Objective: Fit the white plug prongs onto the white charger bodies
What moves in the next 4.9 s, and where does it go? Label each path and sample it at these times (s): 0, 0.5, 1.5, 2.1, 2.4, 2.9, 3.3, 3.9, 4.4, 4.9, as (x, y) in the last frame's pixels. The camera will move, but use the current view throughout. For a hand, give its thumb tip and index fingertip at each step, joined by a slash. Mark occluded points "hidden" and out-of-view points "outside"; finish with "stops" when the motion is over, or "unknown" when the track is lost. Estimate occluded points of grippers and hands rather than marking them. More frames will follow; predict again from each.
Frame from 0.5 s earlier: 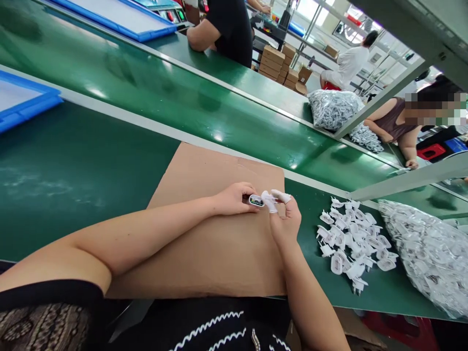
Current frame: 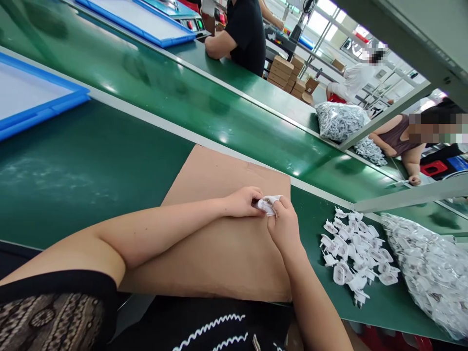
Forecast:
white charger body: (261, 205) (260, 208) (236, 132) (161, 85) stops
white plug prong cap: (268, 204) (265, 208) (238, 126) (155, 73) stops
left hand: (265, 215)/(264, 212) (266, 214)/(263, 210) (237, 137)/(230, 126) (276, 198)/(275, 186) (277, 209)/(284, 198) (279, 211)/(282, 203) (277, 207)/(282, 206) (276, 212)/(282, 208) (275, 210)/(280, 206) (278, 201)/(280, 201)
right hand: (272, 208)/(263, 207) (276, 211)/(270, 213) (272, 200)/(271, 193) (289, 199)/(280, 197) (284, 200)/(278, 199) (284, 200)/(276, 203) (290, 197)/(279, 210) (285, 199)/(280, 211) (287, 199)/(283, 207) (290, 197)/(286, 208)

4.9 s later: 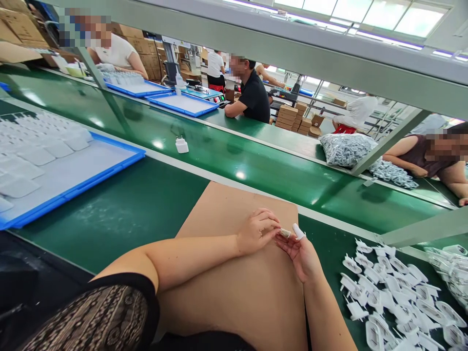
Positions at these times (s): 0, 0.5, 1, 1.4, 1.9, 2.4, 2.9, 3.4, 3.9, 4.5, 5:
left hand: (280, 230)/(282, 230) (275, 223)/(279, 224) (277, 231)/(282, 222) (272, 232)/(278, 216) (281, 246)/(284, 233) (280, 251)/(286, 243) (277, 254)/(284, 249) (278, 248)/(275, 238) (277, 233)/(272, 224) (276, 239)/(276, 237) (272, 230)/(275, 231)
right hand: (293, 225)/(291, 237) (290, 226)/(286, 229) (291, 233)/(284, 228) (293, 231)/(281, 224) (292, 227)/(279, 225) (288, 228)/(278, 234) (282, 234)/(277, 237) (281, 242)/(278, 235) (298, 227)/(287, 222) (349, 244)/(351, 240) (309, 227)/(306, 220)

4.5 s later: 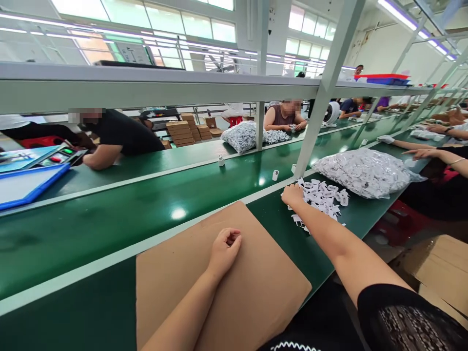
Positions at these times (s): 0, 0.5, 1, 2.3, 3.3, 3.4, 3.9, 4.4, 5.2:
white charger body: (276, 175) (276, 175) (276, 175) (239, 233) (245, 230) (246, 230) (248, 232) (247, 231) (255, 227)
white plug prong cap: hidden (256, 203) (251, 216) (249, 216) (242, 231) stops
left hand: (241, 236)/(240, 234) (234, 233)/(237, 231) (227, 228)/(228, 222) (248, 236)/(244, 230) (248, 239)/(245, 238) (248, 240)/(245, 238) (247, 240)/(246, 238) (248, 240)/(243, 241) (249, 241)/(242, 240)
right hand: (282, 193)/(282, 190) (256, 206)/(251, 202) (249, 216)/(249, 213) (248, 215)/(246, 212) (248, 229)/(240, 233) (247, 229)/(240, 233) (246, 231)/(240, 236) (250, 229)/(244, 236) (252, 228)/(249, 234)

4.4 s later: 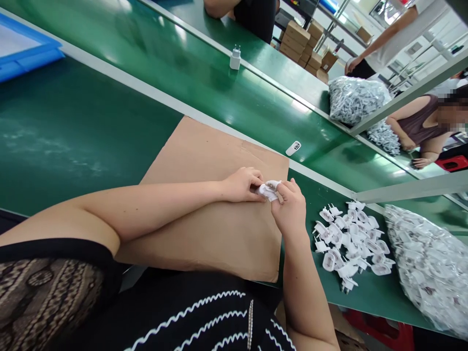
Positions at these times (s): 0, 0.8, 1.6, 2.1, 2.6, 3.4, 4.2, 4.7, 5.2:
white charger body: (263, 189) (260, 189) (259, 193) (263, 197) (264, 197) (264, 207) (260, 202) (256, 196) (256, 199)
white plug prong cap: (270, 188) (261, 185) (261, 193) (269, 201) (272, 203) (279, 209) (272, 201) (260, 198) (258, 200)
white charger body: (293, 148) (293, 148) (293, 148) (293, 148) (293, 148) (240, 160) stops
left hand: (266, 200)/(261, 196) (265, 201)/(260, 194) (266, 200)/(261, 195) (267, 200)/(271, 195) (265, 203)/(275, 177) (245, 170)/(251, 153) (266, 211)/(266, 196) (264, 207)/(261, 197) (262, 208)/(263, 202)
right hand: (277, 195)/(268, 194) (280, 196)/(272, 197) (276, 199)/(268, 196) (272, 196)/(281, 182) (269, 197)/(271, 185) (264, 207)/(265, 193) (269, 195)/(270, 189) (268, 195)/(266, 189) (269, 199)/(265, 196)

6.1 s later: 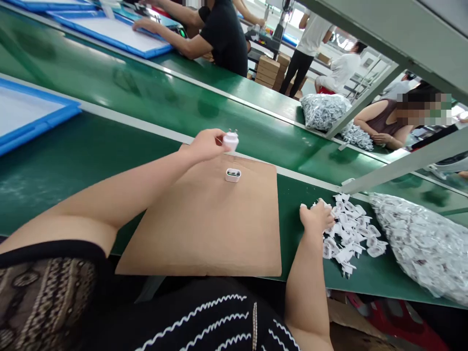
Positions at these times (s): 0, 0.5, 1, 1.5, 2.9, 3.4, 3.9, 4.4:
white charger body: (230, 143) (211, 128) (138, 106) stops
white plug prong cap: (232, 136) (211, 121) (133, 98) stops
white charger body: (233, 175) (233, 175) (250, 194) (251, 199) (247, 198) stops
white plug prong cap: hidden (300, 201) (279, 195) (271, 194) (267, 199) (259, 201) (255, 198) (253, 199)
left hand: (232, 152)/(229, 145) (221, 142)/(212, 120) (253, 201)/(253, 192) (254, 207)/(257, 199) (257, 211)/(252, 198) (254, 209)/(254, 203) (255, 208)/(253, 205) (254, 209)/(251, 206)
right hand: (306, 206)/(318, 201) (302, 206)/(304, 200) (277, 198)/(285, 192) (269, 193)/(273, 187) (265, 198)/(270, 193) (261, 202)/(263, 197) (259, 199)/(255, 195) (259, 199)/(254, 198)

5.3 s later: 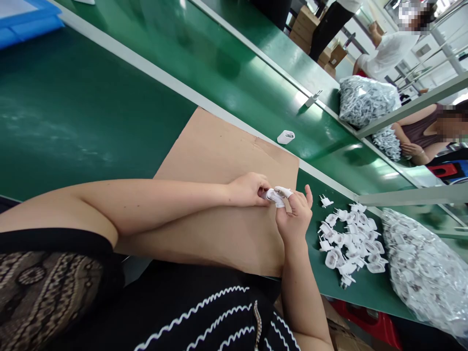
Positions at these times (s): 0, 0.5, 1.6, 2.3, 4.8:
white charger body: (270, 194) (270, 195) (244, 95) (220, 83) hidden
white plug prong cap: (276, 195) (276, 196) hidden (220, 69) hidden
white charger body: (286, 137) (286, 137) (286, 137) (284, 197) (277, 122)
white plug prong cap: hidden hidden (326, 197) (305, 204) (279, 111)
left hand: (271, 204)/(265, 201) (271, 205)/(266, 201) (248, 109)/(243, 77) (278, 204)/(282, 188) (296, 201)/(289, 180)
right hand: (282, 198)/(275, 195) (282, 197)/(274, 196) (318, 194)/(324, 185) (301, 196)/(302, 191) (292, 198)/(292, 179)

